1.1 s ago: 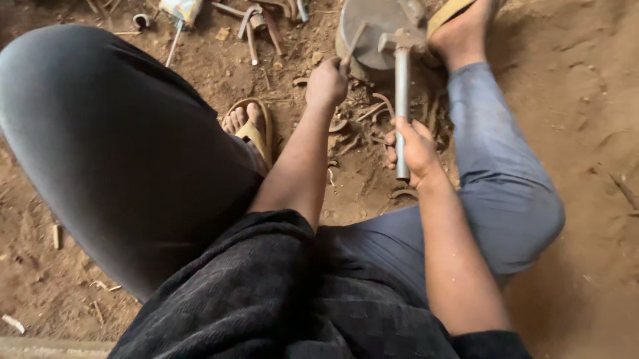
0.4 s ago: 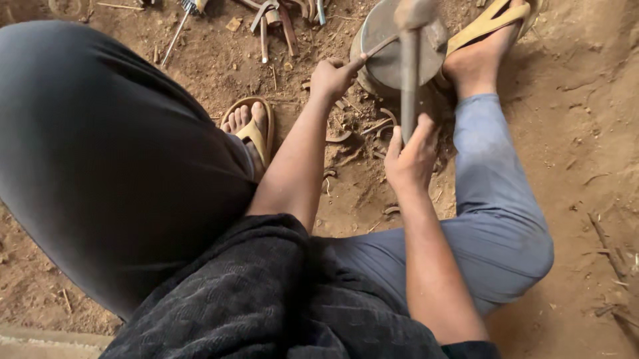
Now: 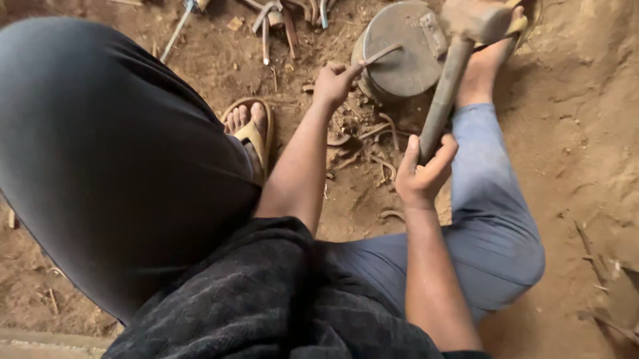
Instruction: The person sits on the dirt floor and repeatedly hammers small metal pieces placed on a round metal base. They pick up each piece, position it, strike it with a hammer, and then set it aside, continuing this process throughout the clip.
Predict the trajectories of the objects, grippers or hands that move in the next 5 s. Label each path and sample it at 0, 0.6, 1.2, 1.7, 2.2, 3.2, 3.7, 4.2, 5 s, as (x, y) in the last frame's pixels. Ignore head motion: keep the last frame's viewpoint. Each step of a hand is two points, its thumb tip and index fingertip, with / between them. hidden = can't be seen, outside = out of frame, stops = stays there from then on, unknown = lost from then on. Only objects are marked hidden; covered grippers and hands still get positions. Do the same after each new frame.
metal-handled hammer: (451, 76) (439, 87) (419, 71) (435, 81) (427, 88) (412, 100) (442, 56) (415, 79) (434, 80)
curved rusty metal rod: (376, 57) (375, 51) (375, 47) hidden hidden (370, 52) (370, 53) (379, 63) (384, 69)
left hand: (369, 57)/(361, 75) (370, 54)/(361, 74) (371, 55)/(367, 63) (373, 65)/(360, 64) (357, 66)/(356, 61) (362, 59)/(356, 72) (370, 61)/(361, 74) (374, 73)/(360, 71) (385, 71)/(370, 82)
right hand: (411, 139)/(440, 132) (405, 143)/(429, 137) (401, 140)/(423, 130) (411, 125)/(430, 127) unknown

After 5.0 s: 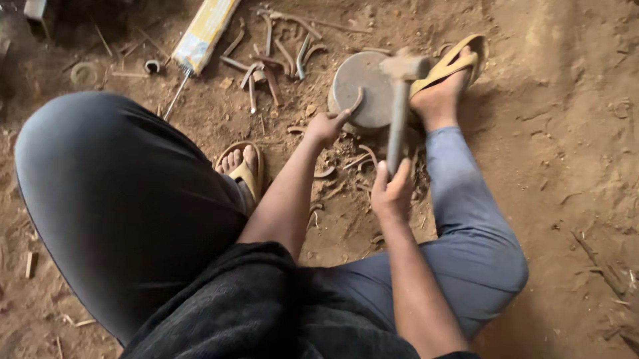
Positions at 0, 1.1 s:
metal-handled hammer: (399, 110) (403, 129)
left hand: (355, 106)/(346, 118) (403, 82)/(391, 68)
right hand: (382, 162)/(404, 156) (380, 157)/(391, 150)

